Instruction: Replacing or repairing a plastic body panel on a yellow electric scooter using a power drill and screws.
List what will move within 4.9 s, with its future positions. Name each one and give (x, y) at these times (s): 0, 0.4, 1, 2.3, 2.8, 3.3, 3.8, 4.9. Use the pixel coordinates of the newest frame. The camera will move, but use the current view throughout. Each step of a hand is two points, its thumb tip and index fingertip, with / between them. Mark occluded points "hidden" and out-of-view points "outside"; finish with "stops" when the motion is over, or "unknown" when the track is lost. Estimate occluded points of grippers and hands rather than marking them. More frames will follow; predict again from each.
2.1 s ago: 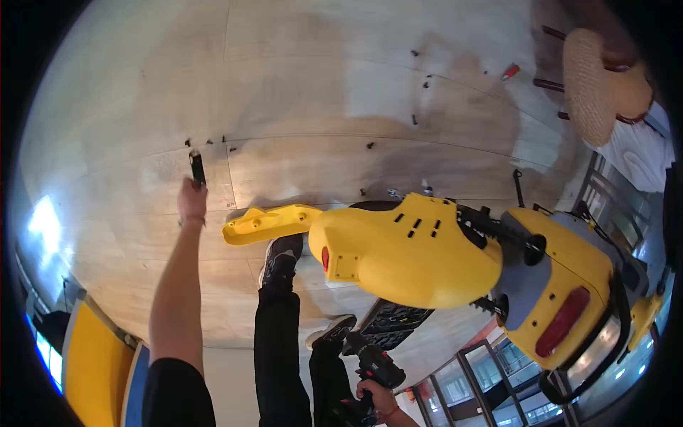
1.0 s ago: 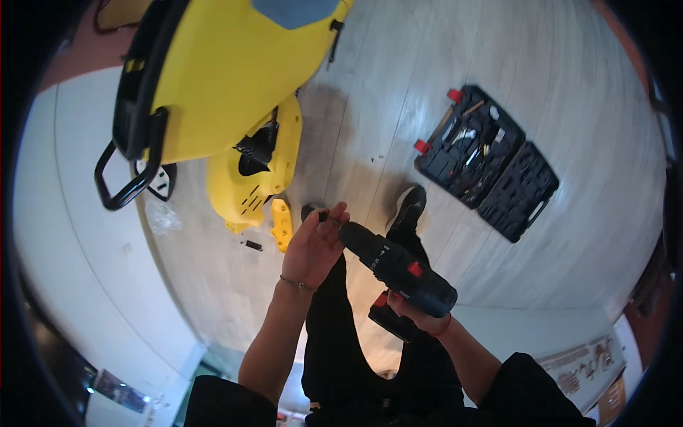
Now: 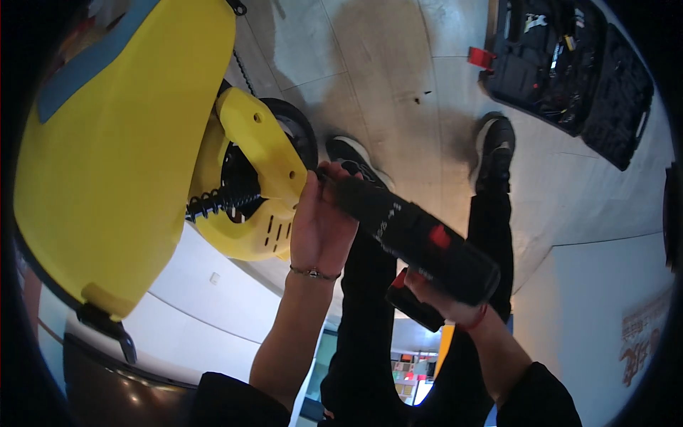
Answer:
black and red cordless drill: (425, 243) (373, 165) (353, 140) (348, 134) (342, 161) (339, 162) (342, 151) (335, 175)
short black screw: (322, 172) (279, 135) (261, 119) (257, 119) (257, 122) (260, 120) (256, 123) (259, 118)
left hand: (311, 176)/(334, 166) (273, 139)/(285, 126) (256, 124)/(262, 106) (257, 125)/(264, 108) (255, 126)/(272, 110) (254, 124)/(276, 111) (257, 132)/(276, 113) (278, 150)/(256, 128)
right hand: (408, 293)/(407, 269) (364, 200)/(361, 194) (346, 172)/(345, 174) (353, 165)/(346, 156) (347, 187)/(343, 168) (343, 180)/(339, 157) (349, 190)/(346, 167) (340, 205)/(333, 174)

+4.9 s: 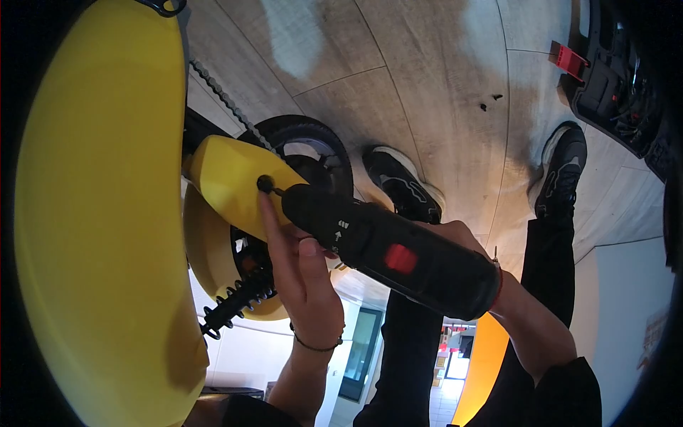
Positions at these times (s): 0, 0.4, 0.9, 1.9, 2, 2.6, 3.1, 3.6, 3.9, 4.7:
black and red cordless drill: (393, 251) (408, 237) (404, 234) (414, 227) (405, 232) (400, 239) (397, 233) (406, 218) (402, 226) (417, 223)
left hand: (306, 241)/(263, 196) (320, 235)/(285, 187) (307, 235)/(275, 190) (290, 224)/(267, 192) (267, 211)/(254, 189) (265, 198)/(263, 181) (262, 196)/(259, 174) (271, 224)/(223, 182) (286, 233)/(220, 199) (294, 226)/(217, 203)
right hand: (402, 297)/(389, 250) (410, 285)/(403, 243) (409, 280)/(400, 236) (422, 284)/(418, 244) (408, 284)/(405, 247) (409, 287)/(402, 253) (416, 293)/(406, 247) (413, 286)/(402, 255) (411, 292)/(401, 271) (428, 289)/(414, 248)

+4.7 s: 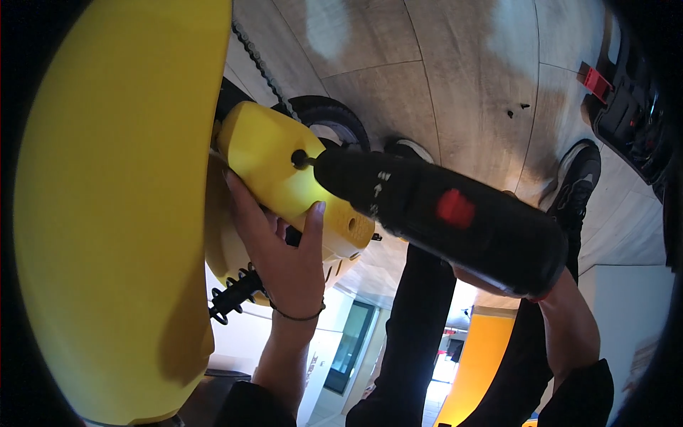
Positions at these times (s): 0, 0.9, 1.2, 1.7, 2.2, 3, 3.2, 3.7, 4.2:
black and red cordless drill: (443, 219) (411, 213) (427, 212) (431, 211) (439, 190) (503, 204) (565, 240) (597, 342) hidden
short black screw: (300, 159) (277, 171) (288, 166) (295, 163) hidden hidden hidden hidden hidden
left hand: (316, 210)/(235, 178) (295, 217)/(218, 183) (305, 215)/(227, 177) (313, 211)/(233, 178) (309, 205)/(242, 177) (302, 196)/(249, 172) (304, 192)/(250, 174) (446, 339)/(430, 313) (444, 378)/(439, 369)
right hand: (447, 285)/(438, 243) (455, 236)/(422, 204) (432, 245)/(418, 209) (439, 239)/(437, 205) (453, 210)/(434, 162) (520, 196)/(502, 161) (561, 261)/(556, 235) (572, 372)/(589, 349) unknown

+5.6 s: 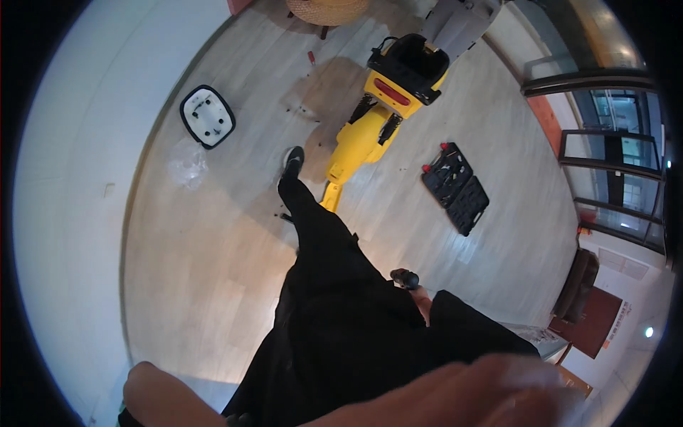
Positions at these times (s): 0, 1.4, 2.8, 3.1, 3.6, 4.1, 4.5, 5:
black and red cordless drill: (406, 280) (204, 234) (208, 95) (233, 100) (269, 153) (274, 151) stops
long yellow plastic side cover: (332, 196) (332, 196) (332, 196) (332, 196) (332, 196) (332, 196) (332, 196) (300, 164)
long black bolt: hidden hidden (318, 125) (318, 125) (318, 125) (302, 133) (296, 110) (314, 85)
right hand: (402, 292)/(402, 291) (190, 228)/(188, 231) (208, 80)/(207, 83) (238, 86)/(234, 93) (259, 146)/(264, 160) (268, 147)/(272, 159) (328, 189)/(321, 195) (288, 146)/(286, 154)

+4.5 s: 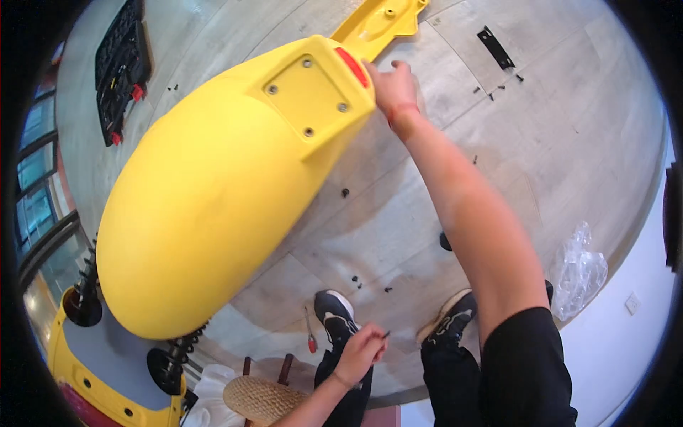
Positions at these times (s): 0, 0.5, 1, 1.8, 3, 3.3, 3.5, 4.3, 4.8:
long yellow plastic side cover: (379, 23) (439, 195) (348, 384) (341, 289) (275, 223) (281, 221) (285, 218) (268, 225) (260, 232)
long black bolt: (385, 335) (325, 399) (324, 377) (323, 341) (172, 162) (182, 171) (185, 181) (161, 165) (136, 181)
left hand: (382, 339)/(383, 340) (317, 403)/(319, 401) outside (318, 352)/(314, 340) (185, 226)/(203, 203) (184, 221)/(199, 203) (185, 220)/(200, 206) (177, 222)/(189, 201) (163, 204)/(161, 202)
right hand: (369, 74)/(390, 68) (440, 247)/(448, 220) outside/(349, 422) (301, 332)/(337, 283) (232, 275)/(272, 214) (236, 276)/(275, 214) (239, 271)/(271, 213) (232, 272)/(264, 220) (220, 281)/(261, 224)

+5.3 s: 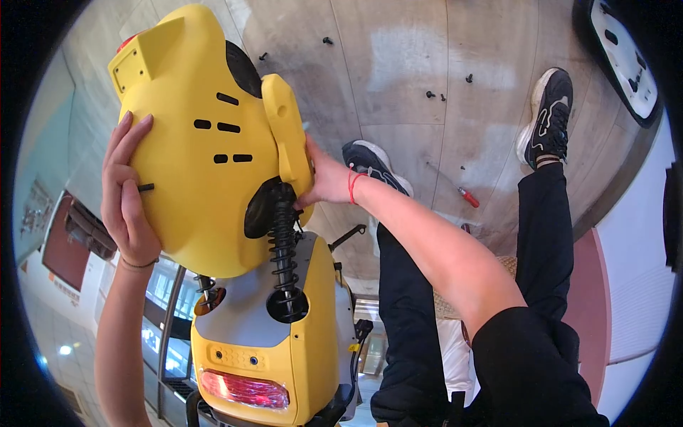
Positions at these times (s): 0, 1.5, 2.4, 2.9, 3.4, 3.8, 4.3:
long yellow plastic side cover: (289, 144) (300, 139) (297, 150) (299, 148) (294, 153) (289, 160) (284, 154)
long black bolt: hidden hidden (148, 187) (151, 184) (143, 187) (136, 188) (334, 159)
right hand: (299, 206)/(297, 130) (282, 163)/(289, 141) (289, 145)/(301, 134) (294, 137)/(301, 126) (287, 141)/(295, 128) (293, 148)/(276, 138) (306, 168)/(297, 153)

